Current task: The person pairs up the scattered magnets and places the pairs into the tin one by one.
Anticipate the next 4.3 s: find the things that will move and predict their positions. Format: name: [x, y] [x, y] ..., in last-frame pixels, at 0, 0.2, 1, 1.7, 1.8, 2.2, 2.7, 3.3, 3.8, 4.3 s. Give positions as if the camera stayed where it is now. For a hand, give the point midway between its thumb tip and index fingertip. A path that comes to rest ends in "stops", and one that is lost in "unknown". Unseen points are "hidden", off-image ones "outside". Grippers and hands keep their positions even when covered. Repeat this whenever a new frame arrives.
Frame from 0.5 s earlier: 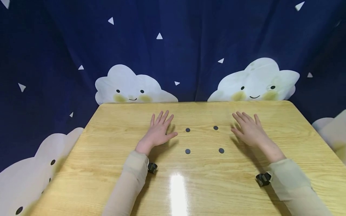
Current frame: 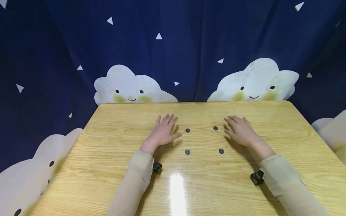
small dark round magnet: [216, 128] [216, 128] [216, 128] [216, 128] [216, 128] [215, 129] [213, 129] [209, 130] [206, 131] [204, 131]
left hand: [181, 125] [183, 127] [188, 130] [191, 131] [191, 132] [190, 132] [189, 131] [190, 130] [192, 131] [195, 131]
right hand: [226, 124] [225, 124] [221, 129] [218, 128] [218, 129] [217, 130] [215, 129] [211, 131] [208, 131] [206, 131]

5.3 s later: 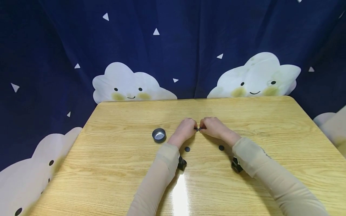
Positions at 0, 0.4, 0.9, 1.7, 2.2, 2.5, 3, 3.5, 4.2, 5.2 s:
left hand: [198, 129] [197, 130] [190, 127] [179, 125] [174, 126] [171, 127] [166, 131] [164, 133] stops
right hand: [202, 130] [202, 130] [199, 130] [197, 130] stops

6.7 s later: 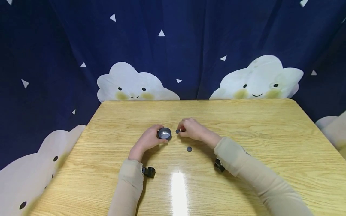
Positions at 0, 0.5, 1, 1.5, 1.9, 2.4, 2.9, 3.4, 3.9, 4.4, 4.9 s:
small dark round magnet: [177, 131] [172, 130] [166, 130] [164, 131] hidden hidden hidden hidden hidden hidden hidden
small dark round magnet: [180, 130] [174, 130] [169, 130] hidden hidden hidden hidden hidden hidden hidden hidden
left hand: [168, 134] [168, 134] [168, 135] [168, 134] [168, 134] [168, 135] [169, 135] [168, 134] [168, 132] [170, 131] [175, 132]
right hand: [180, 132] [174, 131] [170, 131] [167, 132] [165, 133] [165, 135] [166, 134] [171, 134] [177, 134] [182, 136] [188, 136]

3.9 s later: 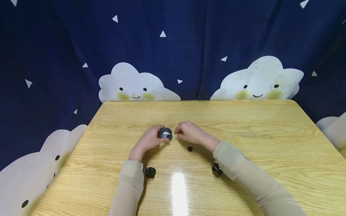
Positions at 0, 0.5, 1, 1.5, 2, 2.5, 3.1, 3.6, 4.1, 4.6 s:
left hand: [168, 132] [171, 131] [176, 132] [183, 136] [190, 140] [193, 144] [195, 148] [195, 149] stops
right hand: [178, 134] [183, 135] [189, 136] [195, 137] [201, 139] [209, 140] [216, 140] [219, 141] [221, 146] [222, 147]

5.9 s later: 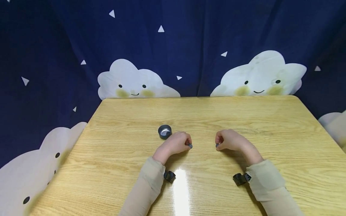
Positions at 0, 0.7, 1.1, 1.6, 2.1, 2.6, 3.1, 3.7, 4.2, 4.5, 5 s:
small dark round magnet: [217, 145] [211, 147] [207, 146] [204, 147] [200, 146] [198, 147] [196, 147] stops
right hand: [218, 146] [213, 147] [209, 147] [206, 148] [202, 148] [200, 148] [199, 148] [200, 145] [200, 146] [200, 146] [196, 147]

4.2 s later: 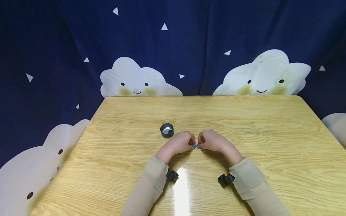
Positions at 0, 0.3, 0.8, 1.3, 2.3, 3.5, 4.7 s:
small dark round magnet: [195, 146] [195, 146] [193, 145] [194, 146] [193, 147] [188, 142] [176, 129]
small dark round magnet: [198, 146] [198, 146] [197, 144] [197, 144] [196, 146] [191, 140] [179, 128]
left hand: [195, 146] [195, 146] [190, 143] [189, 135] [174, 125] [169, 129] [170, 129]
right hand: [202, 145] [202, 145] [198, 146] [197, 147] [195, 148] [191, 143] [179, 130]

